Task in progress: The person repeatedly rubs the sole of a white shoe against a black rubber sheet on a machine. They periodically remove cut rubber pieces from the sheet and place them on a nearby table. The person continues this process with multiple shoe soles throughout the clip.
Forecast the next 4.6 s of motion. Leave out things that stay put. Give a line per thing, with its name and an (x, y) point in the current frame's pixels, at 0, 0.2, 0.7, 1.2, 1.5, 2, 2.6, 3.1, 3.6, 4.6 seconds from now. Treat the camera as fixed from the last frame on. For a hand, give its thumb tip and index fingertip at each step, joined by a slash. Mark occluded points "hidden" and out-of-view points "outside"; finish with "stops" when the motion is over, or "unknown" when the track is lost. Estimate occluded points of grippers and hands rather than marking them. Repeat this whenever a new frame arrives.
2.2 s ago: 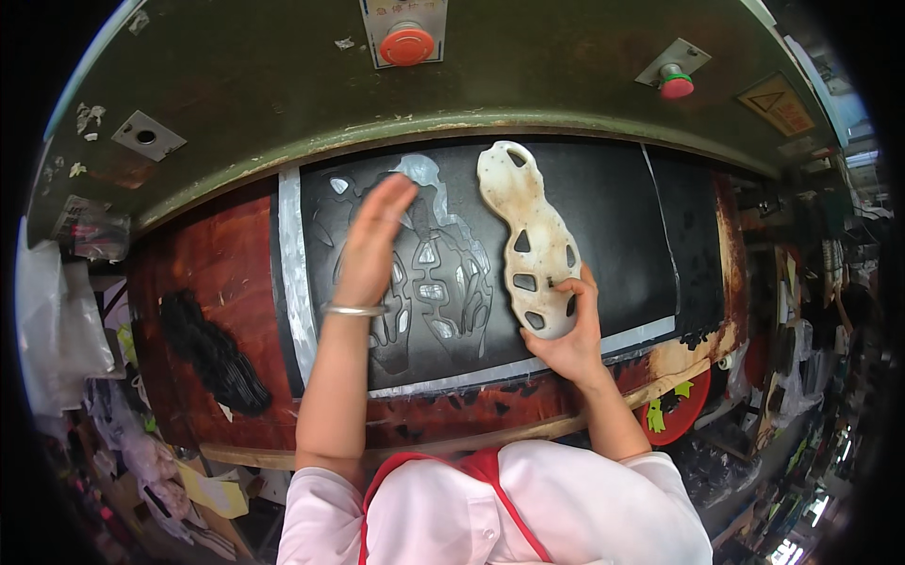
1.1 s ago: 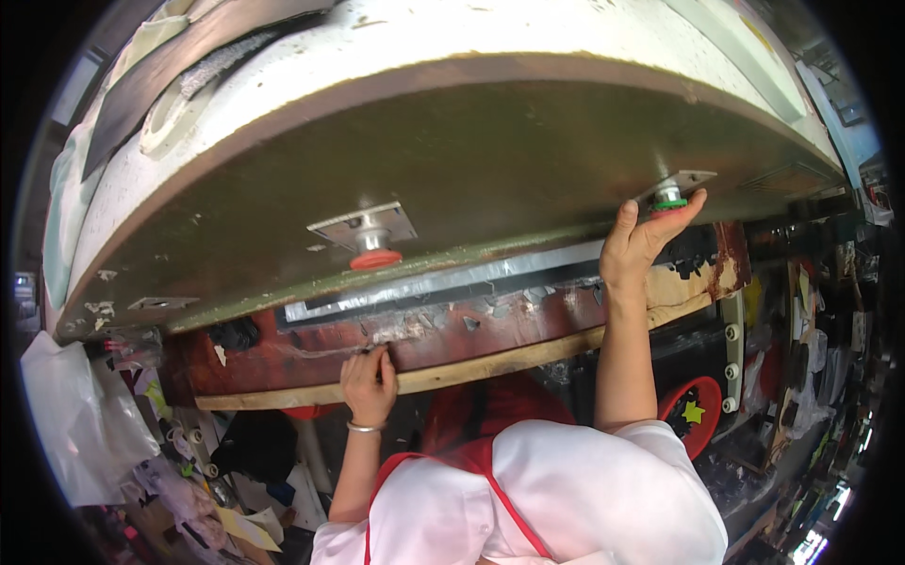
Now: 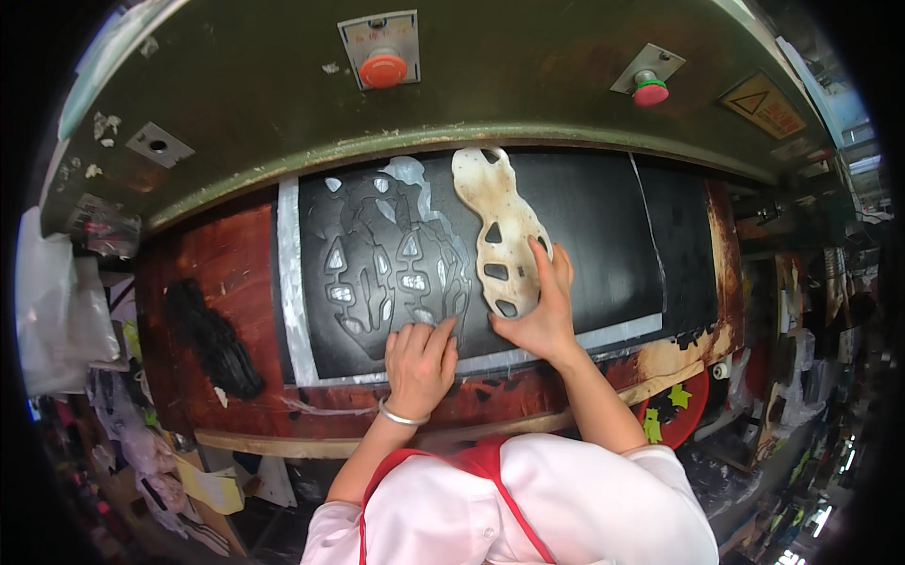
white sole-shaped cutting die: (503, 237) (529, 244) (571, 230) (592, 241) (586, 240) (593, 292) (593, 292) (593, 292) (603, 186) (657, 194)
black rubber sheet: (474, 268) (474, 268) (474, 268) (474, 268) (474, 268) (474, 268) (474, 268) (474, 268) (474, 268) (474, 241)
red-brown wooden sliding table: (467, 400) (467, 400) (467, 400) (467, 400) (496, 408) (477, 393) (471, 236) (500, 259) (546, 350) (546, 350)
left hand: (453, 351)/(455, 329) (468, 356)/(463, 336) (524, 346)/(510, 357) (515, 348)/(493, 369) (508, 358)/(484, 376) (464, 441)/(459, 436) (433, 242)/(427, 240) (450, 300)/(442, 294) (526, 291)/(530, 273) (589, 312)/(581, 303)
right hand: (501, 323)/(535, 252) (544, 324)/(578, 236) (589, 291)/(599, 227) (580, 318)/(611, 264) (568, 315)/(606, 258) (658, 290)/(692, 264) (610, 131)/(667, 121) (561, 279)/(564, 268) (584, 260)/(617, 199) (641, 262)/(669, 202)

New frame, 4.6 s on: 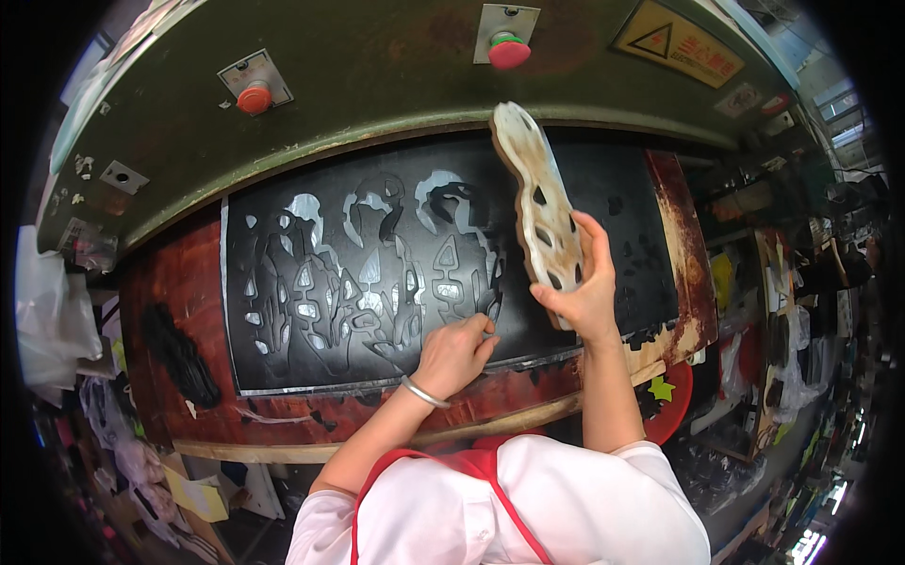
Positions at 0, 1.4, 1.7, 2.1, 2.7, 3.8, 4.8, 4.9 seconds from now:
white sole-shaped cutting die: (543, 212) (535, 268) (535, 267) (533, 265) (531, 263) (564, 326) (645, 334) (645, 334)
black rubber sheet: (403, 271) (391, 303) stops
bunch of black rubber cut-outs: hidden hidden hidden hidden hidden (533, 331) (493, 310) (450, 241)
red-brown wooden sliding table: (460, 404) (435, 379) (427, 350) (426, 308) (426, 343) (383, 414) stops
left hand: (494, 342)/(485, 333) (388, 417)/(394, 406) (380, 381)/(384, 370) (365, 349)/(368, 338) (388, 400)/(384, 394) (539, 420)/(554, 403) (497, 287)/(498, 275) (405, 201)/(415, 192)
right hand: (531, 289)/(567, 216) (527, 283)/(583, 240) (514, 210)/(627, 187) (521, 258)/(595, 237) (491, 371)/(497, 360) (579, 374)/(587, 311) (513, 369)/(516, 366) (516, 362)/(518, 362)

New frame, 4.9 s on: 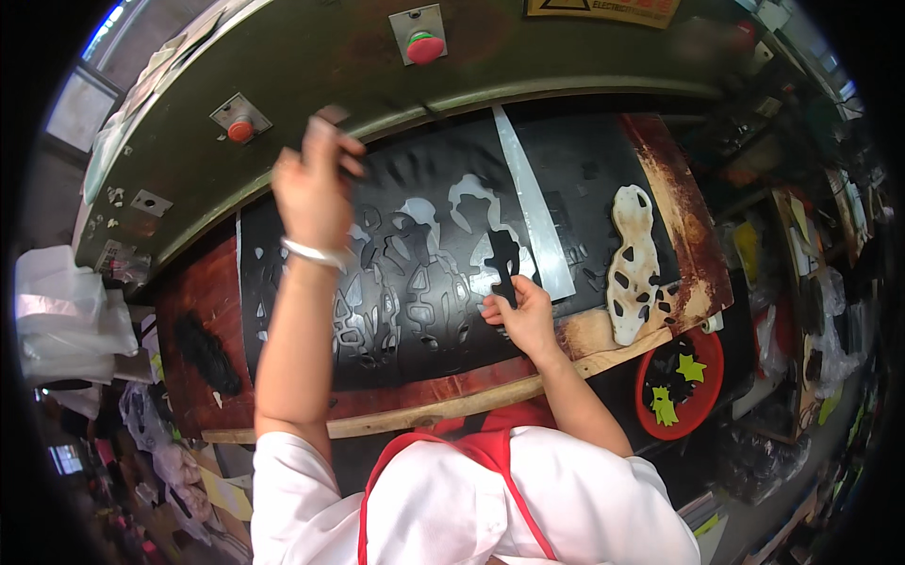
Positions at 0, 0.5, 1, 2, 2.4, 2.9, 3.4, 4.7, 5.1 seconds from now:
black rubber sheet: (389, 261) (391, 264) (381, 254) (387, 266) (379, 270) (365, 264) (367, 279) (389, 270) (376, 278)
bunch of black rubber cut-outs: (371, 153) (402, 265) (408, 265) (328, 247) (155, 150) (313, 293) (187, 190) (132, 214) (105, 297)
left hand: (328, 126)/(345, 127) (433, 339)/(447, 318) (447, 351)/(452, 326) (264, 236)/(287, 243) (89, 148)/(103, 133) (321, 353)/(318, 341) (126, 226)/(129, 214) (53, 259)/(60, 255) unknown
right hand: (491, 293)/(496, 294) (483, 370)/(480, 369) (465, 348)/(441, 337) (423, 354)/(404, 346) (426, 361)/(410, 350) (352, 371)/(340, 353) (347, 381)/(338, 367) (337, 378)/(348, 392) (334, 406)/(344, 400)

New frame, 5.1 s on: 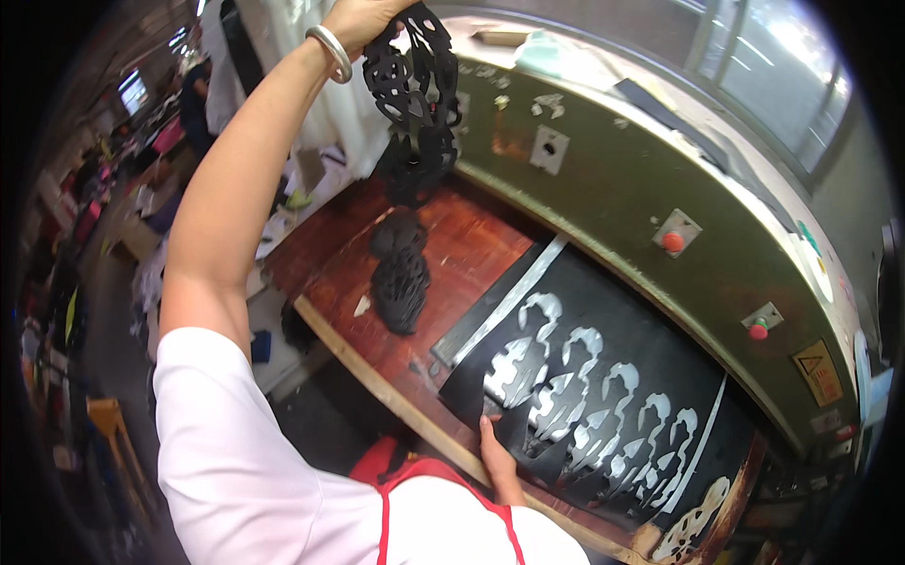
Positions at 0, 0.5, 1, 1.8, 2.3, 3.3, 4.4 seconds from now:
black rubber sheet: (601, 381) (600, 373) (600, 373) (615, 373) (587, 398) stops
bunch of black rubber cut-outs: (414, 102) (372, 175) (423, 272) (393, 252) (393, 252) (402, 277) (403, 276)
left hand: outside/(415, 6) (357, 105)/(353, 116) (413, 302)/(417, 289) (484, 354)/(487, 324) (473, 393)/(454, 365) (397, 294)/(384, 301) (397, 309)/(396, 300)
right hand: (483, 420)/(487, 421) (461, 437)/(463, 415) (423, 359)/(428, 349) (641, 502)/(645, 503) (640, 536)/(636, 535) (654, 515)/(652, 516) (646, 500)/(641, 502)

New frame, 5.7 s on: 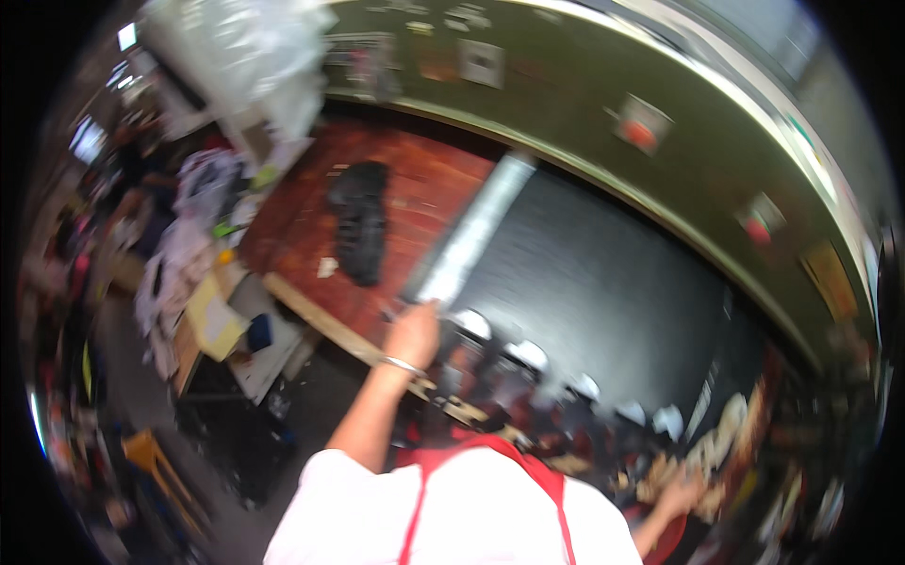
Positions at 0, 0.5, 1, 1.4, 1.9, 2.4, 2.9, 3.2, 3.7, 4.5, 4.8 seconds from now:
white sole-shaped cutting die: (717, 441) (721, 418) (733, 435) (723, 433) (714, 397) (562, 257) (546, 230) (546, 230) (546, 230) (546, 230) (547, 218)
black rubber sheet: (587, 311) (581, 293) (579, 294) (587, 298) (586, 295) (591, 300) (593, 305) (604, 273) (604, 261) (609, 276) (600, 287)
red-brown wooden sliding table: (474, 388) (474, 388) (474, 388) (474, 388) (474, 388) (474, 388) (486, 416) (512, 364) (547, 298) (551, 323) (491, 365)
left hand: (427, 313)/(429, 303) (473, 233)/(460, 218) (467, 228)/(455, 213) (467, 228)/(456, 214) (473, 248)/(465, 227) (480, 263)/(479, 241) (482, 260)/(483, 238) (488, 227)/(490, 209) (507, 213)/(493, 223) (476, 252)/(472, 259) (503, 242)/(508, 223)
right hand: (684, 464)/(701, 463) (680, 441)/(722, 430) (735, 473)/(728, 435) (733, 469)/(719, 426) (728, 439)/(716, 391) (534, 298)/(571, 266) (490, 315)/(511, 284) (614, 285)/(642, 267) (742, 217)/(780, 240) (729, 316)/(746, 317) (520, 251)/(566, 206)

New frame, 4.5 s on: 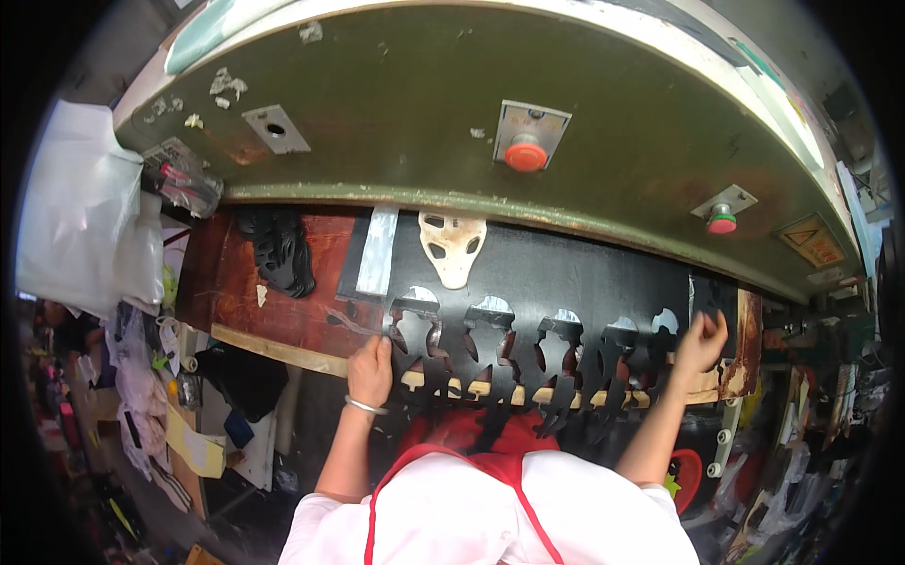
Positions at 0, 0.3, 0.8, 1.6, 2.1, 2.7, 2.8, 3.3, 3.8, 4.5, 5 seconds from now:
white sole-shaped cutting die: (452, 243) (448, 255) (459, 300) (482, 327) (524, 241) (524, 241) (524, 241) (524, 241) (516, 307) (589, 300) (572, 289)
black rubber sheet: (537, 304) (527, 327) (527, 327) (527, 327) (527, 327) (534, 284) (535, 281) (534, 314) (527, 310) stops
red-brown wooden sliding table: (488, 360) (436, 436) (436, 436) (436, 436) (453, 351) (488, 290) (489, 290) (464, 378) (462, 410) (462, 410) (464, 402)
left hand: (378, 335)/(378, 340) (401, 316)/(399, 294) (430, 357)/(419, 355) (437, 367)/(430, 363) (371, 306)/(367, 306) (388, 267)/(379, 283) (386, 270)/(376, 286) (368, 336)/(364, 332) (493, 365)/(482, 354) (492, 362)/(474, 366) (408, 336)/(405, 338)
right hand: (690, 312)/(710, 307) (425, 319)/(460, 255) (464, 358)/(495, 293) (482, 368)/(508, 336) (685, 242)/(724, 248) (685, 299)/(686, 305) (679, 313)/(666, 330) (529, 307)/(583, 255) (526, 350)/(565, 285) (577, 352)/(619, 308) (548, 323)/(600, 274)

